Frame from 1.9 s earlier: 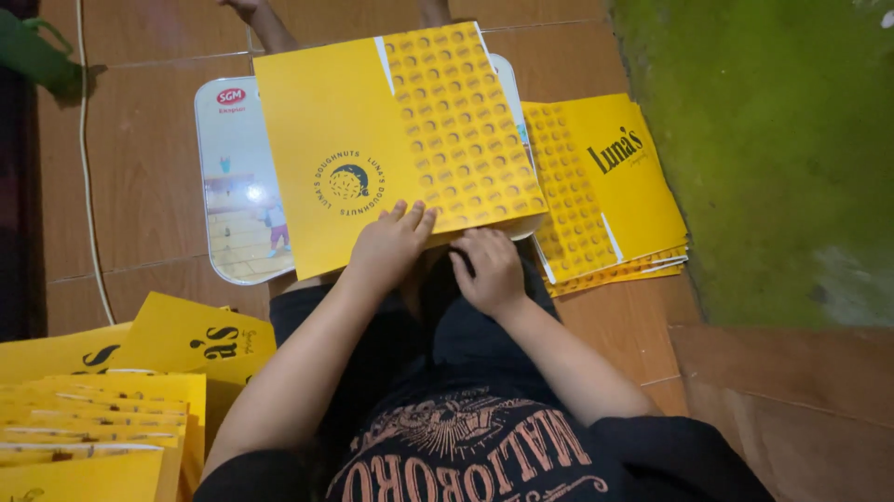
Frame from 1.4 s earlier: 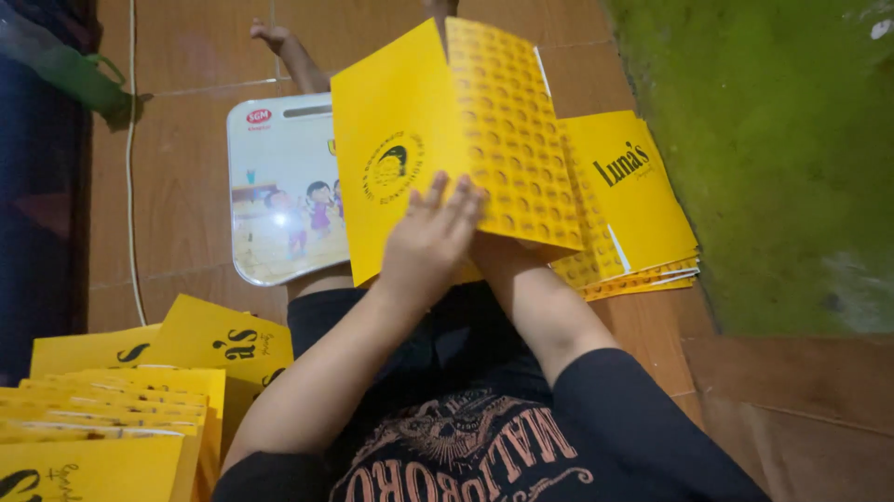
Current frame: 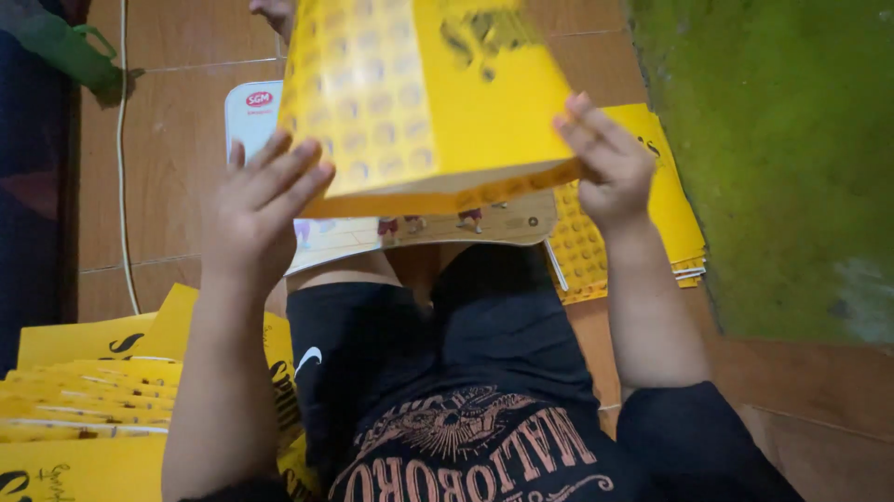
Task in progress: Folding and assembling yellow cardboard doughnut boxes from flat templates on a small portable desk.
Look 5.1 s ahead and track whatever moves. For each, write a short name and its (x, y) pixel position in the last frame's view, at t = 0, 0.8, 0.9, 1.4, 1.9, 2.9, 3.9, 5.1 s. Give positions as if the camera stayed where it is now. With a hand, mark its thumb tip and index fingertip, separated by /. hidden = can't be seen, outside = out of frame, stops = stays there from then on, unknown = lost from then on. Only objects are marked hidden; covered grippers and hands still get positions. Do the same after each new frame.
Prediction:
yellow cardboard doughnut box template: (426, 98) (380, 106) (383, 111) (374, 100) (391, 115) (377, 107) (376, 108) (477, 117)
left hand: (279, 179)/(332, 167) (436, 193)/(415, 142) (438, 193)/(417, 141) (420, 170)/(403, 136) (339, 191)/(299, 159) (326, 190)/(283, 160) (159, 40)/outside (430, 103)/(382, 34)
right hand: (579, 138)/(549, 126) (454, 204)/(470, 138) (441, 138)/(452, 77) (447, 140)/(453, 86) (474, 192)/(471, 152) (441, 205)/(434, 152) (513, 184)/(545, 166) (486, 82)/(577, 60)

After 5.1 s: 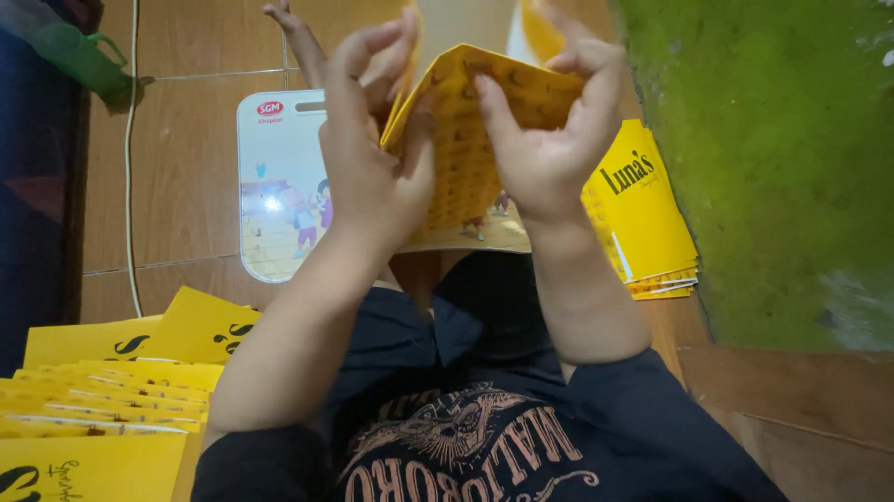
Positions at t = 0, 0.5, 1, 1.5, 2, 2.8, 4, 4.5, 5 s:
yellow cardboard doughnut box template: (468, 112) (449, 102) (437, 69) (441, 100) (452, 107) (444, 107) (423, 121) (435, 137) (422, 118)
left hand: (425, 99)/(381, 30) (422, 159)/(380, 92) (500, 204)/(460, 107) (495, 67)/(495, 47) (502, 50)/(481, 38) (477, 52)/(464, 42) (444, 94)/(445, 60) (448, 101)/(443, 52) (388, 255)/(369, 144)
right hand: (478, 81)/(560, 60) (494, 146)/(517, 114) (498, 146)/(482, 127) (501, 140)/(523, 100) (536, 104)/(565, 113) (530, 79)/(533, 66) (534, 117)/(544, 106) (528, 133)/(552, 120) (535, 75)/(545, 61)

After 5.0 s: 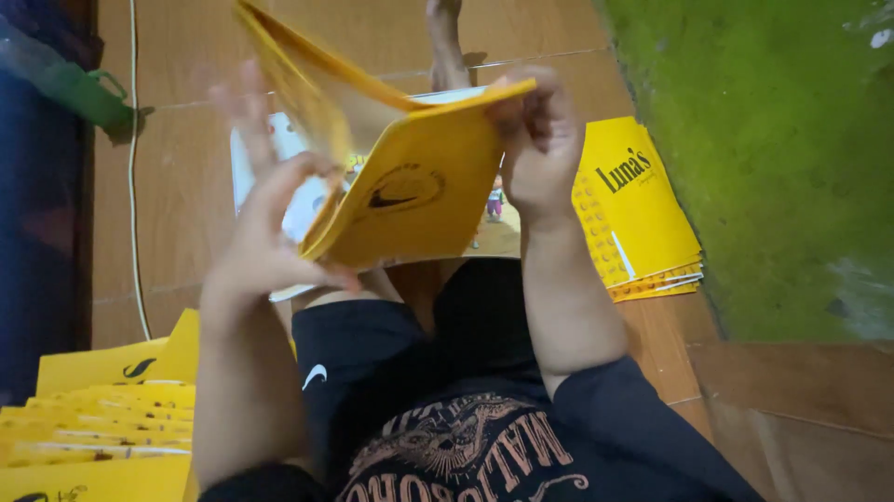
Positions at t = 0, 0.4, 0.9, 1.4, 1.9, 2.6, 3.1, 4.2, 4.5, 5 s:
yellow cardboard doughnut box template: (391, 153) (421, 155) (414, 173) (407, 197) (401, 205) (397, 219) (413, 219) (400, 182) (411, 222) (407, 224)
left hand: (367, 292)/(342, 181) (356, 163)/(280, 90) (321, 151)/(295, 151) (315, 173)/(303, 121) (305, 167)/(295, 156) (305, 169)/(311, 159) (315, 170)/(318, 169) (361, 177)/(311, 149) (381, 204)/(341, 164) (378, 170)/(368, 137)
right hand: (502, 103)/(510, 89) (535, 75)/(542, 57) (522, 92)/(541, 64) (385, 126)/(399, 109) (376, 142)/(396, 132) (362, 153)/(384, 138) (405, 162)/(423, 147) (447, 157)/(487, 97) (437, 194)/(438, 163) (382, 205)/(377, 145)

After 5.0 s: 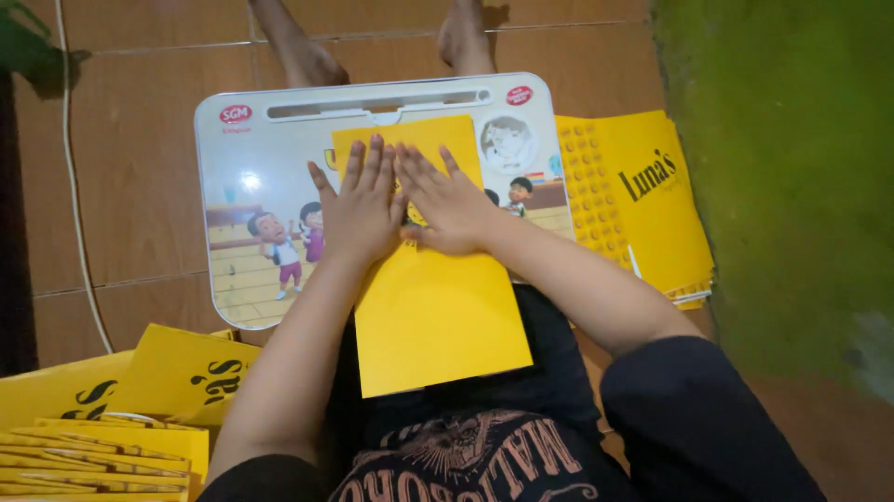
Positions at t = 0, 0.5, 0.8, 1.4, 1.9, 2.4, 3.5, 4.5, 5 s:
left hand: (398, 191)/(387, 150) (401, 178)/(349, 124) (387, 177)/(361, 137) (376, 290)/(381, 250) (357, 288)/(384, 254) (351, 279)/(376, 248) (358, 273)/(365, 246) (371, 276)/(366, 250) (359, 250)/(361, 250)
right hand: (402, 231)/(397, 162) (431, 211)/(411, 162) (492, 226)/(467, 212) (494, 261)/(465, 237) (477, 270)/(465, 235) (489, 254)/(475, 229) (482, 257)/(480, 227) (482, 258)/(483, 229) (480, 227)/(481, 221)

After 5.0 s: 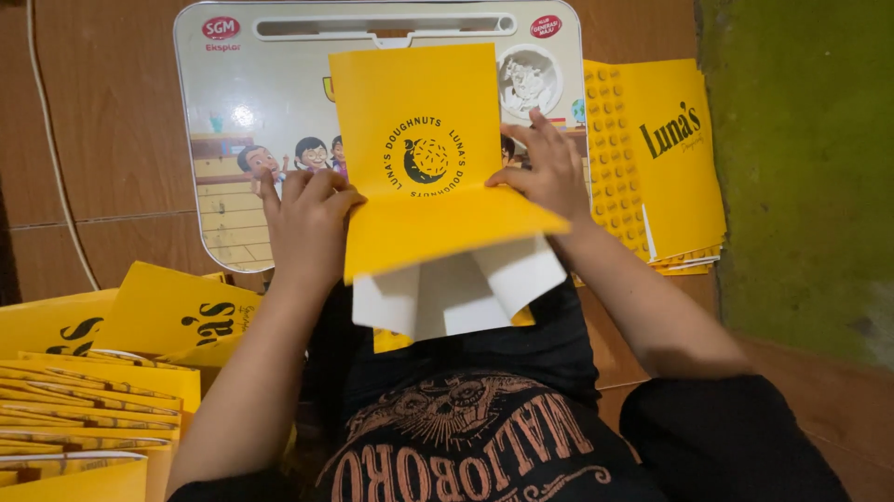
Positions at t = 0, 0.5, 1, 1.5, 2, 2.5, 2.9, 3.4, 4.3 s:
yellow cardboard doughnut box template: (433, 198) (432, 166) (430, 154) (431, 172) (426, 171) (424, 199) (426, 200) (429, 203) (427, 171)
left hand: (356, 202)/(359, 203) (331, 152)/(329, 154) (338, 121)/(324, 82) (353, 126)/(336, 85) (359, 156)/(327, 108) (356, 208)/(349, 226) (357, 207)/(355, 224) (354, 202)/(358, 216) (516, 214)/(519, 159)
right hand: (489, 185)/(490, 179) (491, 165)/(503, 103) (512, 163)/(535, 102) (494, 144)/(526, 70) (496, 134)/(531, 73) (485, 202)/(493, 207) (493, 204)/(496, 209) (494, 205)/(496, 205) (518, 113)/(530, 101)

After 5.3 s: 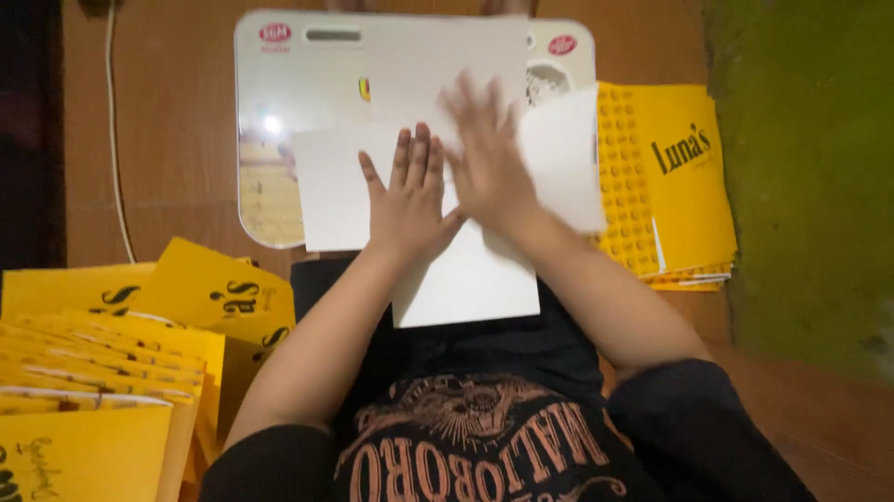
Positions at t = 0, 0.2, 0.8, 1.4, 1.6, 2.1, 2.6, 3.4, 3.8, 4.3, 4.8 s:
yellow cardboard doughnut box template: (450, 179) (447, 176) (445, 181) (447, 175) (450, 175) (441, 170) (446, 169) (455, 182) (462, 162) (461, 141) (456, 144)
left hand: (464, 199)/(433, 142) (474, 202)/(429, 134) (473, 203)/(421, 136) (473, 202)/(423, 135) (475, 202)/(424, 135) (475, 199)/(420, 130) (467, 190)/(423, 128) (443, 188)/(427, 163) (442, 161)/(426, 144) (437, 133)/(428, 114) (455, 156)/(408, 100)
right hand: (451, 158)/(447, 101) (451, 123)/(465, 68) (488, 159)/(531, 112) (416, 90)/(446, 42) (435, 70)/(467, 27) (444, 107)/(473, 64) (478, 162)/(498, 125) (468, 142)/(501, 153) (485, 113)/(516, 134) (490, 84)/(521, 109) (482, 101)/(488, 94)

